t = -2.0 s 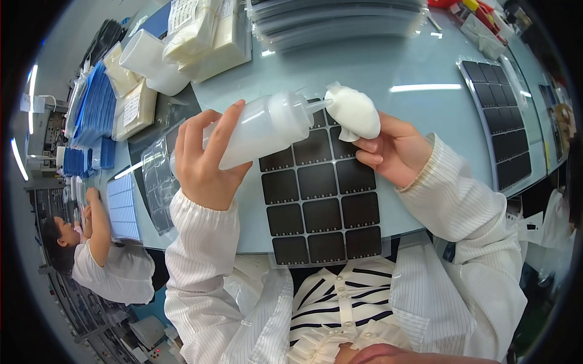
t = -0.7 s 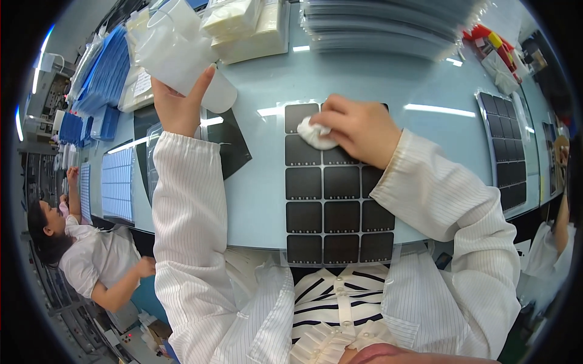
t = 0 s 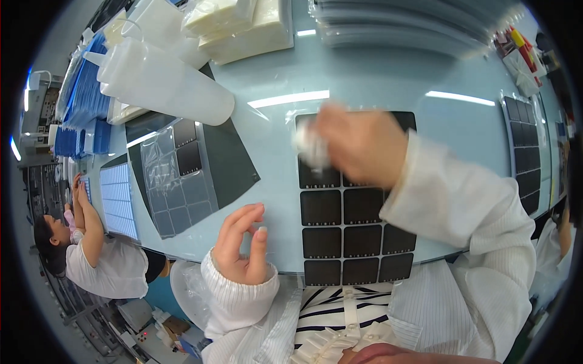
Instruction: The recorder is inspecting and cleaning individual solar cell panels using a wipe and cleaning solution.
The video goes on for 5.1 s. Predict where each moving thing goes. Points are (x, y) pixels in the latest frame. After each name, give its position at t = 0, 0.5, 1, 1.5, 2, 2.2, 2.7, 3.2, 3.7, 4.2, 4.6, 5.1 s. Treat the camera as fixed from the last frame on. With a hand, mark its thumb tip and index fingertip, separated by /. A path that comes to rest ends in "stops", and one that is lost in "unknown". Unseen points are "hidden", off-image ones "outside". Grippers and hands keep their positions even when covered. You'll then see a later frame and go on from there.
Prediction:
wadded white wipe: (312, 144) (300, 232) (324, 172) (382, 144) (319, 255) (387, 194) (318, 263) (345, 216) (295, 273) (320, 253) (368, 237) (310, 267)
left hand: (266, 227)/(260, 207) (255, 216)/(265, 210) (250, 205)/(258, 196) (256, 193)/(265, 184) (253, 197)/(258, 185) (256, 194)/(262, 182) (254, 194)/(260, 183) (255, 190)/(261, 179) (268, 200)/(272, 180) (272, 208)/(281, 179) (273, 209)/(280, 181) (272, 210)/(282, 184)
right hand: (332, 155)/(320, 147) (328, 214)/(310, 208) (341, 179)/(336, 168) (372, 161)/(370, 149) (349, 237)/(332, 235) (385, 208)/(376, 193) (343, 250)/(332, 249) (352, 223)/(347, 216) (309, 273)/(309, 267) (328, 260)/(332, 254) (367, 248)/(373, 242) (321, 271)/(326, 266)

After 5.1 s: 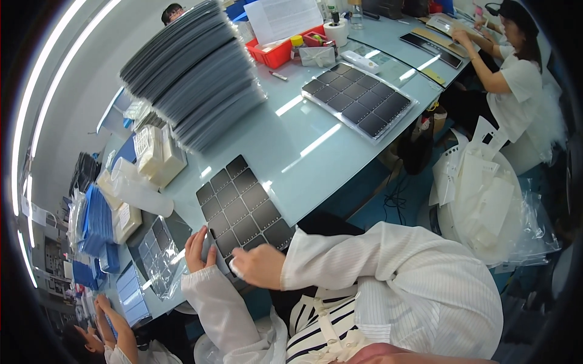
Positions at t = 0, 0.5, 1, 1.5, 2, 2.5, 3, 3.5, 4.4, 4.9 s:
wadded white wipe: (235, 267) (229, 274) (243, 264) (271, 237) (262, 223) (249, 226) (242, 228) (223, 170) (213, 199) (232, 165)
left hand: (212, 251)/(204, 230) (215, 241)/(208, 223) (215, 240)/(208, 224) (214, 239)/(208, 222) (214, 245)/(207, 227) (216, 250)/(209, 229) (217, 250)/(209, 230) (217, 249)/(209, 230) (218, 248)/(210, 229) (218, 244)/(211, 227)
right hand: (247, 268)/(247, 263) (249, 273)/(240, 264) (260, 258)/(255, 248) (283, 232)/(280, 222) (282, 225)/(274, 215) (281, 220)/(268, 216) (271, 219)/(257, 219) (251, 169)/(240, 167) (233, 183)/(223, 180) (252, 165)/(243, 161)

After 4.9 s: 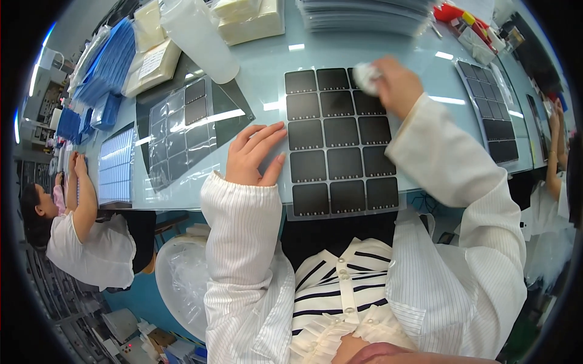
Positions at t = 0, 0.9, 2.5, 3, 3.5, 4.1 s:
wadded white wipe: (366, 78) (315, 61) (412, 69) (415, 72) (420, 75) (420, 75)
clear sheet of black panels: (341, 132) (341, 132) (341, 132) (341, 132) (335, 131) (361, 165)
left hand: (278, 158)/(283, 133) (265, 141)/(264, 121) outside/(378, 350) (259, 170)/(253, 143) (284, 154)/(274, 140) (298, 193)/(296, 191)
right hand: (372, 90)/(365, 80) (318, 71)/(313, 63) (417, 68)/(419, 61) (424, 155)/(410, 140) (393, 159)/(393, 146) (431, 247)/(405, 190)

